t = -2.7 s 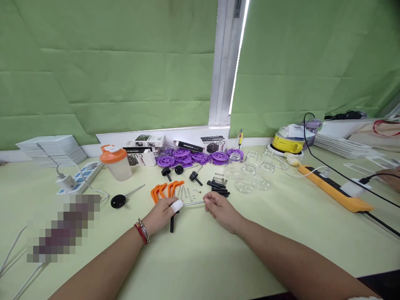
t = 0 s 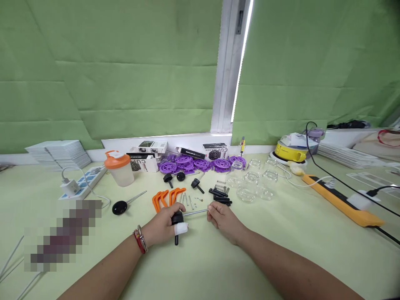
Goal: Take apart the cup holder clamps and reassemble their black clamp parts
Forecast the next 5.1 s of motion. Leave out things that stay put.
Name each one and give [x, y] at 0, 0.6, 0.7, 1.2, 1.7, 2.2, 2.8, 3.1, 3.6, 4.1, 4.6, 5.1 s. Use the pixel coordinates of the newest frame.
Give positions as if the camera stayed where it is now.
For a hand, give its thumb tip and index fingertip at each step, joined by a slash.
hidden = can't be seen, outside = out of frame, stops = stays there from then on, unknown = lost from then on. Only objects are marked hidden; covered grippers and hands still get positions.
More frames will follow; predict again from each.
black knob with long metal bolt: [178, 218] [151, 174] [154, 177] [155, 178] stops
black knob with long metal bolt: [121, 207] [121, 207] [121, 207] [121, 208] [120, 210] [121, 197] [177, 214] [180, 215] stops
left hand: [188, 226]/[186, 217] [155, 173]/[153, 171] [158, 176]/[156, 175] [155, 178]/[152, 172] [127, 204]/[121, 204] [128, 200]/[123, 198] [184, 221]/[183, 215] [185, 222]/[184, 216] [184, 223]/[179, 218] stops
right hand: [208, 206]/[209, 218] [209, 207]/[207, 217] [209, 207]/[207, 217] [209, 208]/[207, 218] [206, 212]/[204, 214] [202, 202]/[202, 204] [205, 207]/[204, 207] [208, 209]/[207, 207] [209, 209]/[208, 210] [209, 210]/[208, 210] [208, 210]/[207, 211] [208, 208]/[210, 214]

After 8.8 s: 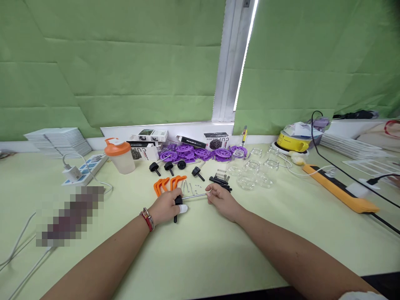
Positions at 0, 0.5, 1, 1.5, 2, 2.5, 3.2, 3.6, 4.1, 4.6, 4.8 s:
black knob with long metal bolt: [179, 201] [180, 200] [180, 200] [179, 200] [180, 200] [179, 200] [135, 174] [143, 173] stops
black plastic clamp part: hidden hidden hidden hidden hidden hidden hidden hidden [215, 192] [217, 194] [211, 203]
left hand: [186, 207]/[181, 202] [186, 207]/[181, 202] [186, 207]/[182, 202] [186, 207]/[181, 202] [186, 208]/[181, 202] [186, 208]/[182, 202] [139, 174]/[135, 176] [146, 174]/[141, 175] [147, 171]/[135, 166] [186, 193]/[187, 187] [198, 212]/[200, 203]
right hand: [208, 193]/[207, 194] [208, 193]/[208, 198] [207, 195]/[206, 194] [207, 194]/[208, 199] [208, 194]/[209, 200] [208, 193]/[209, 200] [207, 191]/[210, 203] [207, 191]/[210, 203] [214, 189]/[213, 190] [219, 197]/[215, 195] [213, 205]/[210, 204]

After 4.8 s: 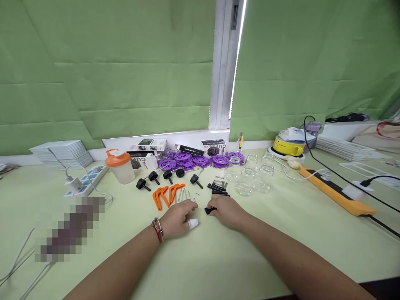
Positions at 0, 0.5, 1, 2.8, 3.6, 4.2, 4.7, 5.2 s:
black plastic clamp part: [210, 210] [196, 207] [196, 209] [195, 209] [195, 208] stops
small metal spring: hidden hidden hidden hidden hidden hidden [213, 185] [194, 199]
left hand: [196, 220]/[198, 210] [202, 216]/[200, 213] [200, 218]/[196, 216] [200, 217]/[196, 216] [199, 216]/[196, 216] [200, 215]/[196, 216] stops
right hand: [212, 213]/[209, 212] [201, 210]/[198, 211] [220, 188]/[215, 183] unknown

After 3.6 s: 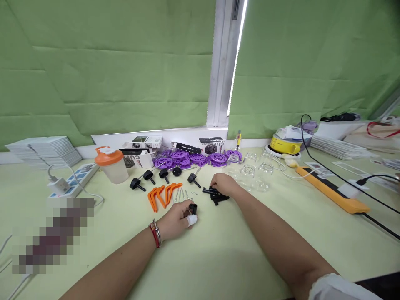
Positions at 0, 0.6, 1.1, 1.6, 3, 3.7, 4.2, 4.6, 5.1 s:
small metal spring: hidden hidden [211, 185] [192, 201] hidden hidden hidden hidden hidden
small metal spring: hidden hidden hidden hidden hidden hidden [221, 184] [211, 183] [192, 198]
right hand: [215, 187]/[212, 188] [216, 186]/[214, 189] [214, 183]/[212, 188] [196, 201]/[193, 204] [196, 202]/[191, 205] [230, 184]/[226, 188] [230, 185]/[226, 187] [218, 187]/[209, 183] [194, 201]/[192, 194]

